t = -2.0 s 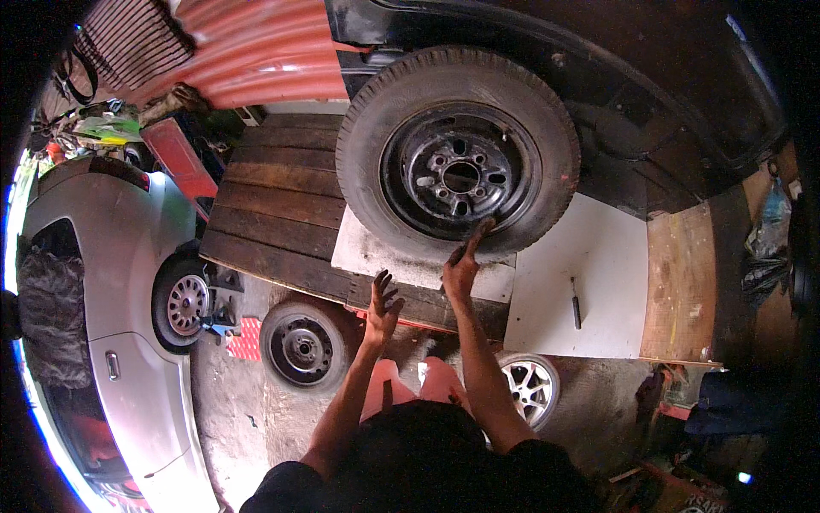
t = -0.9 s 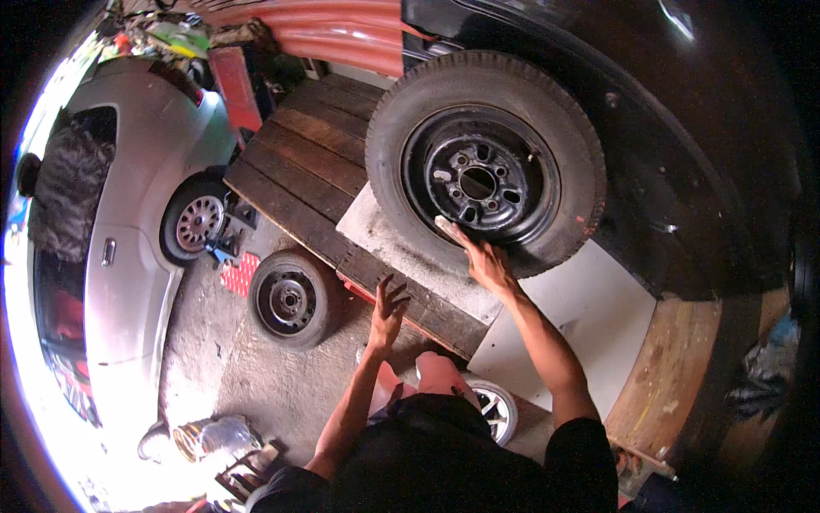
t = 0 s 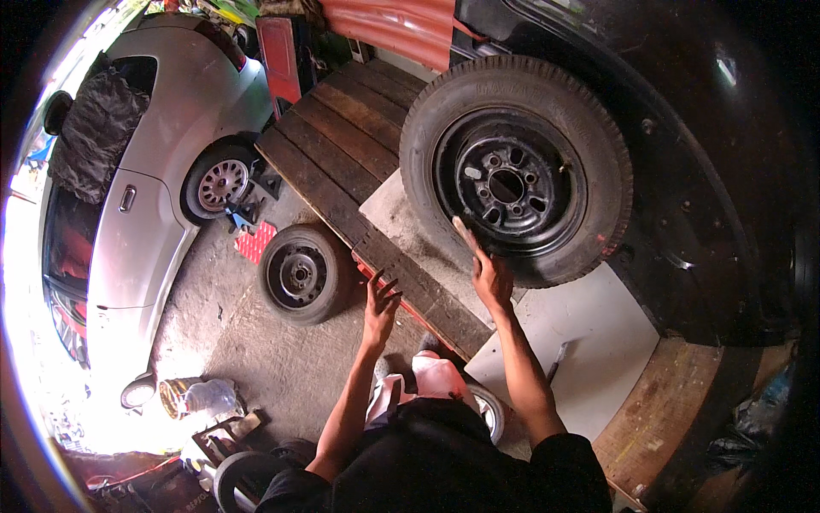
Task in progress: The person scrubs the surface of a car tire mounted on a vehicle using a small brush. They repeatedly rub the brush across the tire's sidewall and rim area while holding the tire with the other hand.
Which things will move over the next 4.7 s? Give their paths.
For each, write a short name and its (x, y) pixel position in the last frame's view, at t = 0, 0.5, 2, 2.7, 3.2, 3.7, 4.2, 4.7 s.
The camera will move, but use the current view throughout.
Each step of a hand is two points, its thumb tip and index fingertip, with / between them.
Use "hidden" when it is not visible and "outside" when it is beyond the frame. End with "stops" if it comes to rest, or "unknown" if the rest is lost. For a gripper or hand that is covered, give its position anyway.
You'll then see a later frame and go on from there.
small wooden-handled brush: (468, 236) (452, 233) (388, 190) (508, 279) (407, 204) (501, 305) (437, 236) (475, 273)
right hand: (470, 258)/(470, 234) (459, 255)/(459, 233) (391, 211)/(399, 185) (498, 291)/(511, 281) (399, 215)/(415, 206) (481, 302)/(490, 303) (427, 248)/(440, 243) (455, 271)/(473, 275)

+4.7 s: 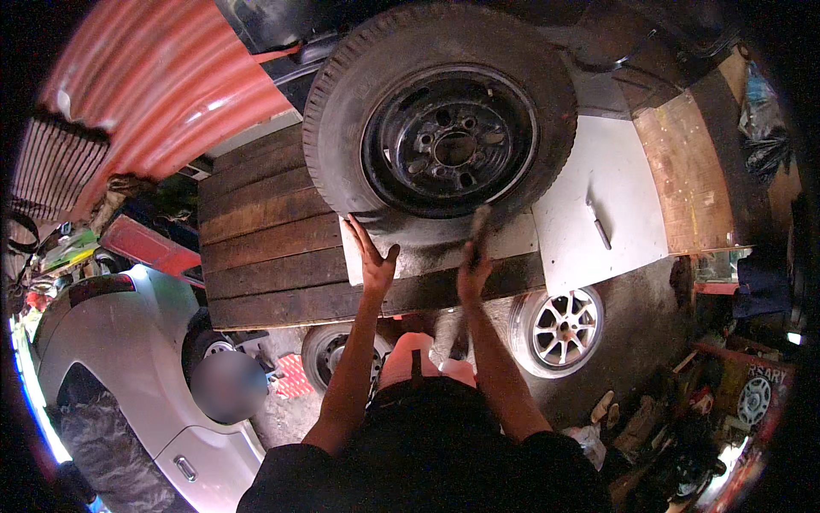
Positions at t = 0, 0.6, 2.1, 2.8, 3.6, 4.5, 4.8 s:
small wooden-handled brush: (478, 231) (537, 207) (442, 217) (461, 214) (462, 205) (471, 211) (442, 205)
left hand: (396, 246)/(347, 214) (407, 256)/(371, 224) (448, 280)/(406, 266) (450, 283)/(406, 274) (466, 292)/(421, 282) (462, 301)/(418, 297) (466, 291)/(421, 283)
right hand: (465, 246)/(477, 233) (528, 219)/(535, 206) (463, 214)/(446, 208) (484, 216)/(468, 203) (486, 208)/(469, 196) (494, 214)/(474, 202) (468, 209)/(455, 199)

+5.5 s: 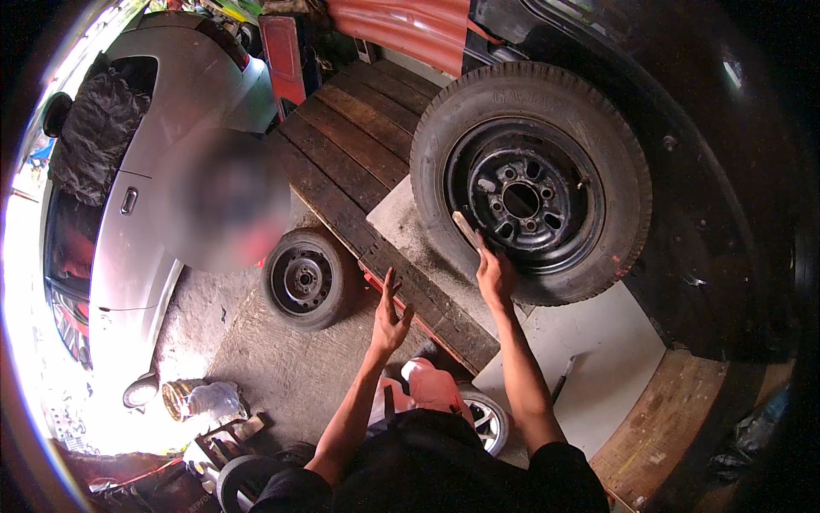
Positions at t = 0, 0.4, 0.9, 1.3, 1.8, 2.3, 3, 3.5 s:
small wooden-handled brush: (468, 232) (466, 224) (468, 217) (465, 219) (466, 225) (476, 247) (495, 265) (500, 276)
right hand: (483, 251)/(481, 231) (478, 243)/(477, 226) (475, 238)/(477, 224) (473, 239)/(473, 225) (473, 243)/(473, 226) (486, 261)/(485, 245) (509, 283)/(508, 265) (492, 301)/(503, 284)

